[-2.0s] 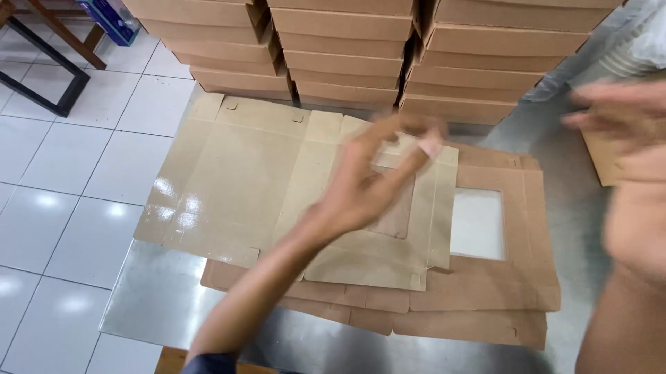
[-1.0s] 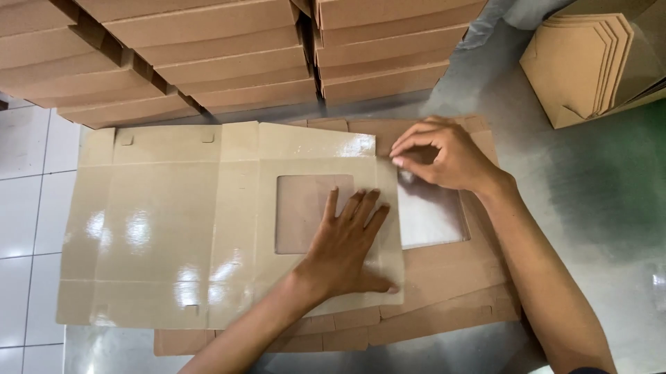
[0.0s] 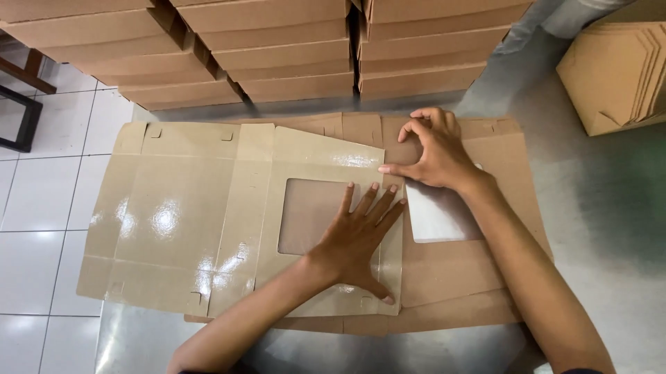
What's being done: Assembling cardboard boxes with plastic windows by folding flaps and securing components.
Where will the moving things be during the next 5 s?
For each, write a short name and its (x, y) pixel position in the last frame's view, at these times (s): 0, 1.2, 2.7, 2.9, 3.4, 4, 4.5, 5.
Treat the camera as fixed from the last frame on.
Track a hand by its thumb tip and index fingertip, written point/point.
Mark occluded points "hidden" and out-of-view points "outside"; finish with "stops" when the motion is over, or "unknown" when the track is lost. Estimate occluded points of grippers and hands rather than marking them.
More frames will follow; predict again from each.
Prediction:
left hand: (389, 309)/(403, 204) (389, 313)/(402, 207) (392, 313)/(403, 207) (399, 278)/(396, 198) (391, 168)/(397, 159) (383, 128)/(384, 139) (407, 163)/(377, 137) (382, 144)/(374, 122)
right hand: (388, 172)/(403, 142) (384, 177)/(401, 140) (399, 178)/(400, 135) (410, 185)/(405, 147) (395, 312)/(382, 287) (411, 289)/(399, 282) (380, 291)/(377, 283) (378, 274)/(368, 250)

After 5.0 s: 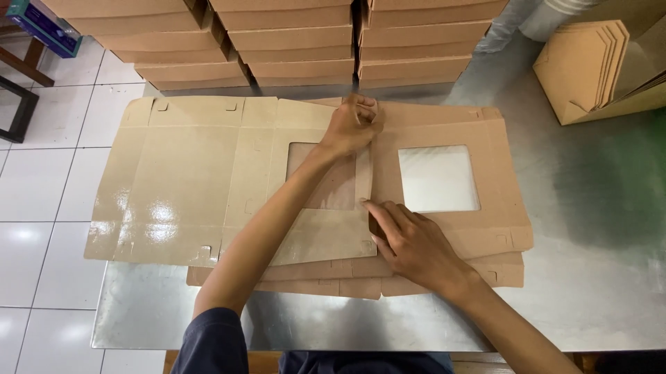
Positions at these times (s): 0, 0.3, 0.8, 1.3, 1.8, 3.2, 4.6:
left hand: (379, 124)/(372, 105) (366, 136)/(382, 124) (368, 190)/(367, 153) (372, 218)/(369, 148) (371, 218)/(368, 148) (370, 221)/(368, 150) (372, 238)/(377, 161)
right hand: (374, 234)/(366, 213) (373, 239)/(364, 227) (374, 232)/(371, 225) (373, 228)/(383, 193) (372, 233)/(382, 195) (360, 233)/(379, 195) (379, 156)/(389, 109)

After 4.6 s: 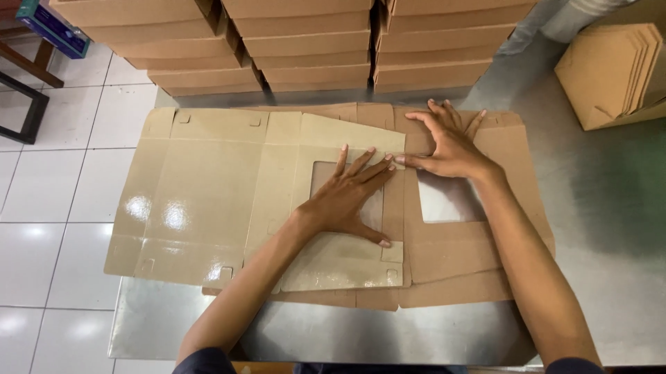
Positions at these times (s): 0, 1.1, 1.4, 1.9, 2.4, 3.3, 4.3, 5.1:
glossy beige cardboard box blank with plastic window: (260, 197) (261, 201) (261, 201) (261, 202) (259, 201) (258, 203) (273, 206) (278, 205)
left hand: (391, 252)/(395, 172) (392, 252)/(393, 172) (389, 253)/(392, 169) (389, 252)/(391, 170) (388, 251)/(391, 169) (391, 252)/(393, 169) (432, 275)/(413, 226) (429, 263)/(426, 255)
right hand: (397, 167)/(407, 117) (390, 163)/(409, 111) (384, 158)/(412, 115) (397, 156)/(414, 111) (388, 157)/(411, 111) (404, 156)/(406, 113) (419, 136)/(428, 161) (434, 156)/(428, 149)

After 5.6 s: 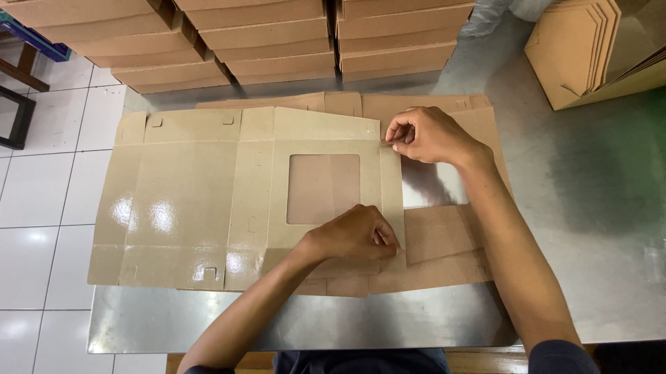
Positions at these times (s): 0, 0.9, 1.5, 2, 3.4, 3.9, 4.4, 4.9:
glossy beige cardboard box blank with plastic window: (242, 195) (242, 196) (255, 192) (262, 195) (259, 189) (262, 191) stops
left hand: (397, 252)/(395, 253) (397, 247)/(395, 246) (416, 251)/(422, 244) (353, 267)/(356, 225) (332, 206)/(327, 179) stops
right hand: (397, 147)/(393, 142) (396, 152)/(390, 144) (399, 105)/(392, 96) (391, 184)/(379, 170) (324, 246)/(323, 232) (328, 251)/(322, 226) (397, 246)/(395, 223) (415, 246)/(405, 221)

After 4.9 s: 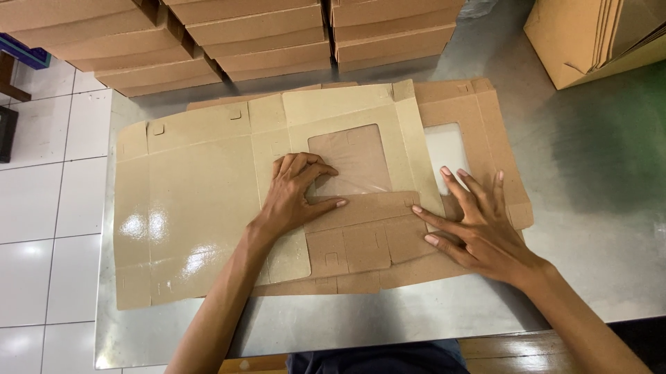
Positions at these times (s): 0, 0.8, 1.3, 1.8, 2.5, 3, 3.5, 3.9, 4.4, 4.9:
glossy beige cardboard box blank with plastic window: (266, 191) (265, 193) (263, 191) (265, 192) (262, 191) (262, 191) (264, 195) (267, 195) (270, 204) (268, 204)
left hand: (341, 202)/(335, 174) (337, 201)/(332, 174) (338, 203)/(331, 177) (342, 201)/(333, 176) (341, 201)/(335, 177) (337, 201)/(333, 179) (342, 205)/(337, 183) (347, 237)/(345, 228) (354, 288)/(346, 266) (359, 273)/(366, 233)
right hand: (426, 238)/(414, 212) (339, 244)/(320, 224) (354, 248)/(336, 236) (416, 240)/(394, 226) (364, 251)/(340, 222) (333, 262)/(311, 234) (410, 244)/(392, 213) (407, 204)/(394, 192) (371, 147)/(369, 114) (369, 135)/(373, 125)

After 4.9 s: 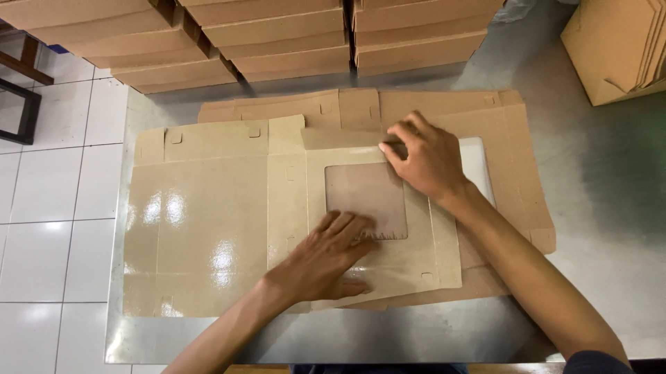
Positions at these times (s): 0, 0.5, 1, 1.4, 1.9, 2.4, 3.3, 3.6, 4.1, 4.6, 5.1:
left hand: (367, 290)/(377, 250) (366, 288)/(389, 172) (365, 291)/(392, 174) (363, 292)/(390, 177) (363, 293)/(390, 178) (365, 297)/(387, 188) (363, 297)/(388, 178) (363, 295)/(390, 178) (365, 295)/(391, 180) (367, 296)/(385, 192) (367, 297)/(388, 186)
right hand: (386, 146)/(392, 135) (404, 176)/(396, 159) (428, 179)/(414, 168) (427, 162)/(417, 139) (414, 175)/(400, 155) (343, 171)/(322, 161) (377, 160)/(359, 154) (423, 167)/(402, 154) (393, 182)/(372, 161) (326, 176)/(310, 164) (334, 168)/(324, 164)

